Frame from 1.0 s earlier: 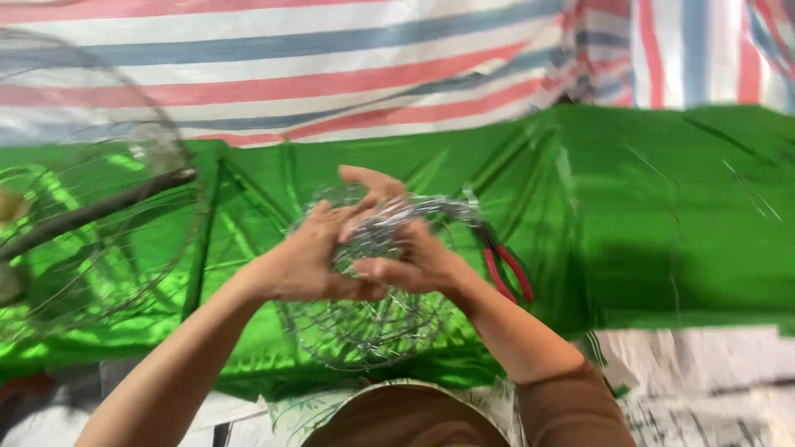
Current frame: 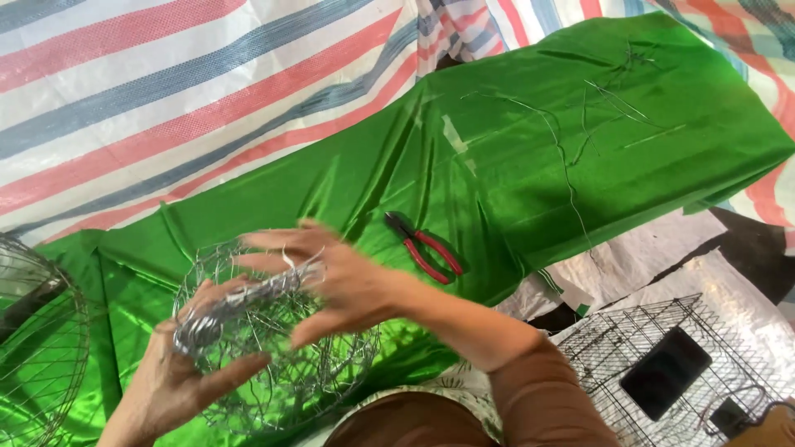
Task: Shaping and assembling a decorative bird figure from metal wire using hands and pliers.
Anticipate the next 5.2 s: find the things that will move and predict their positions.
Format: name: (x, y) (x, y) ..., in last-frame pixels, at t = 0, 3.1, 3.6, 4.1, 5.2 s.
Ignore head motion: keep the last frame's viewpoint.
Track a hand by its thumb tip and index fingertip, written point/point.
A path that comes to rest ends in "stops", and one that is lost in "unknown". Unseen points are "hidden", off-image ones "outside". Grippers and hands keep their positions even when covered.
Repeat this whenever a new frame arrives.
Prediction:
silver wire bird figure: (267, 325) (212, 373) (216, 363) (212, 369) (192, 363)
left hand: (266, 363)/(262, 295) (208, 393)/(210, 311) (215, 383)/(213, 304) (221, 382)/(220, 303) (198, 383)/(189, 297)

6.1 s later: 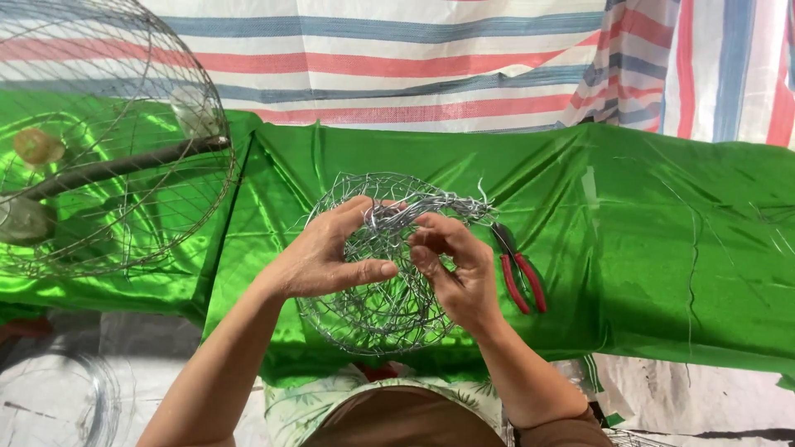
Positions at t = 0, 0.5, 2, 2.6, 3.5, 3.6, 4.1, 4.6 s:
thin silver wire strand: (447, 221) (450, 217) (457, 217) (467, 209) (468, 205) (467, 207) (466, 207) (473, 211)
left hand: (398, 275)/(402, 210) (397, 266)/(403, 205) (418, 258)/(411, 236) (417, 300)/(405, 181) (364, 324)/(359, 155) (371, 328)/(357, 156) (393, 286)/(366, 159) (382, 296)/(367, 160)
right hand: (411, 252)/(413, 221) (410, 245)/(401, 232) (395, 268)/(392, 238) (361, 310)/(398, 209) (355, 295)/(354, 212) (363, 300)/(358, 214) (360, 317)/(364, 216) (359, 244)/(368, 254)

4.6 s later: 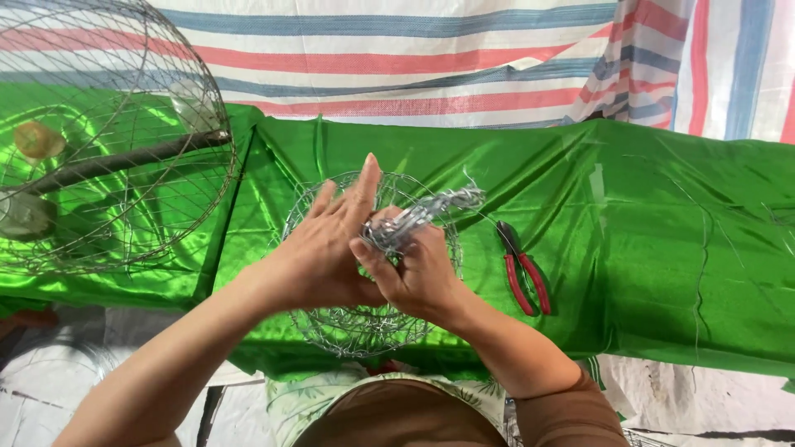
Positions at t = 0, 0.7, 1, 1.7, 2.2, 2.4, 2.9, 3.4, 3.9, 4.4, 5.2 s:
silver wire bird figure: (378, 256) (372, 257) (377, 257) (378, 259) (376, 255) (374, 256) (373, 258) (375, 261) (369, 261) (354, 261) (353, 243)
thin silver wire strand: (475, 212) (474, 212) (478, 212) (482, 217) (475, 209) (486, 215) (461, 207) (433, 224) (416, 238) (440, 239) (467, 243)
left hand: (381, 296)/(367, 158) (404, 281)/(410, 243) (413, 286)/(411, 236) (420, 281)/(407, 239) (405, 268)/(403, 244) (406, 264)/(403, 243) (409, 265)/(407, 241) (415, 269)/(411, 239) (413, 263)/(413, 218) (408, 256)/(406, 239) (418, 213)/(403, 203)
right hand: (357, 244)/(366, 255) (364, 304)/(379, 195) (407, 294)/(417, 251) (403, 286)/(403, 266) (482, 219)/(485, 214) (490, 235)/(502, 225) (457, 212)/(458, 208) (419, 230)/(429, 239) (412, 234)/(424, 246) (457, 247)/(452, 239) (560, 278)/(530, 255)

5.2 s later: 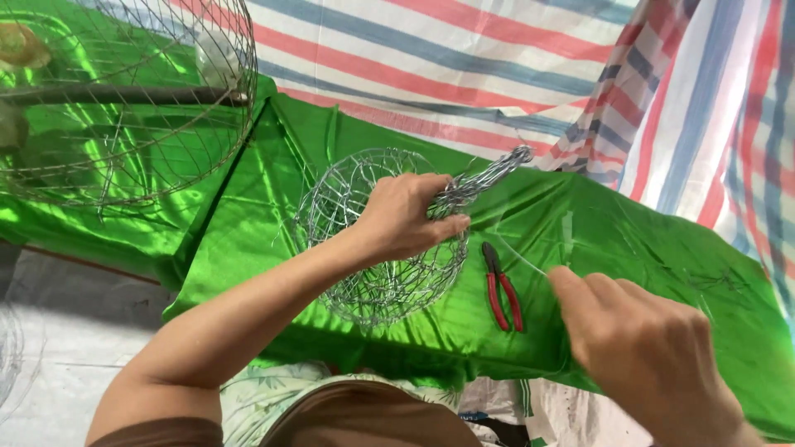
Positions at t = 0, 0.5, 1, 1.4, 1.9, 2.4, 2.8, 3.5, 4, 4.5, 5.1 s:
silver wire bird figure: (393, 231) (400, 233) (409, 235) (404, 233) (401, 235) (386, 240) (395, 236) (391, 232) (387, 221) (399, 220) (390, 221)
thin silver wire strand: (509, 247) (497, 203) (465, 218) (481, 229) (478, 256) (437, 213) (411, 186) (451, 194) (464, 228) (470, 231) (467, 236)
left hand: (462, 217)/(448, 205) (456, 229)/(452, 220) (463, 239)/(466, 197) (464, 227)/(461, 216) (459, 231)/(454, 225) (460, 226)/(460, 222) (469, 233)/(440, 233) (449, 231)/(444, 228) (441, 212)/(438, 210) (459, 236)/(451, 212) (453, 224)/(446, 202)
right hand: (585, 287)/(565, 265) (511, 228)/(496, 222) (480, 231)/(477, 233) (507, 258)/(501, 253) (500, 315)/(476, 290) (377, 195)/(407, 197) (388, 160)/(413, 158) (467, 175)/(481, 189) (478, 240)/(491, 261) (480, 238)/(493, 268) (474, 242)/(474, 265)

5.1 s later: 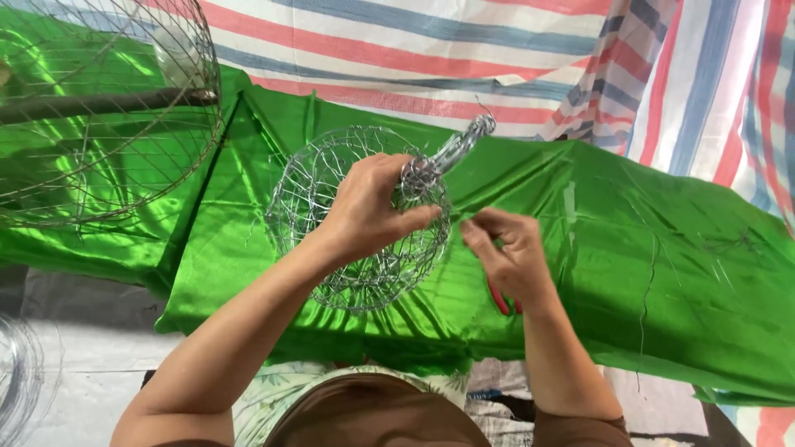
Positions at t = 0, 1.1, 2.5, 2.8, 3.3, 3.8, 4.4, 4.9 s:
silver wire bird figure: (368, 212) (380, 233) (383, 237) (383, 238) (407, 245) (390, 247) (387, 256) (372, 264)
thin silver wire strand: (455, 219) (448, 238) (432, 233) (452, 219) (482, 197) (462, 200) (445, 207) (417, 229)
left hand: (437, 208)/(427, 184) (436, 164)/(426, 184) (446, 153)/(450, 173) (468, 161)/(466, 178) (483, 179)/(500, 170) (453, 189)/(448, 204) (433, 215)/(431, 230) (392, 235)/(397, 251)
right hand: (463, 224)/(466, 249) (459, 245)/(464, 266) (415, 278)/(430, 262) (374, 244)/(397, 245) (455, 167)/(476, 154) (467, 185)/(492, 185) (439, 202)/(455, 207) (423, 222)/(429, 223)

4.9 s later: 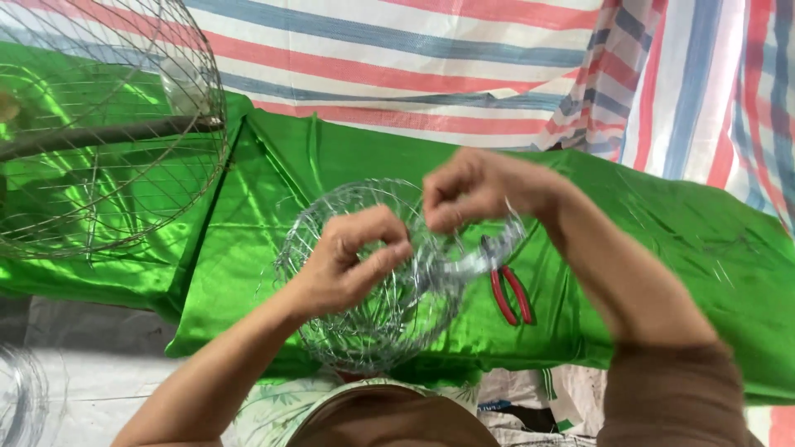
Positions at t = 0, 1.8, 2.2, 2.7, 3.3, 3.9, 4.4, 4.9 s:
silver wire bird figure: (383, 273) (384, 296) (392, 261) (384, 248) (371, 254) stops
left hand: (403, 245)/(408, 261) (385, 399)/(386, 380) (426, 258)/(424, 207) (408, 236)/(423, 209) (417, 249)/(423, 216) (434, 248)/(427, 234) (449, 260)/(441, 231) (466, 246)/(452, 235)
right hand: (431, 231)/(436, 232) (441, 364)/(459, 370) (448, 214)/(450, 250) (445, 223)/(450, 245) (451, 252)/(433, 253) (407, 249)/(420, 215) (428, 252)/(445, 205) (430, 205)/(475, 210)

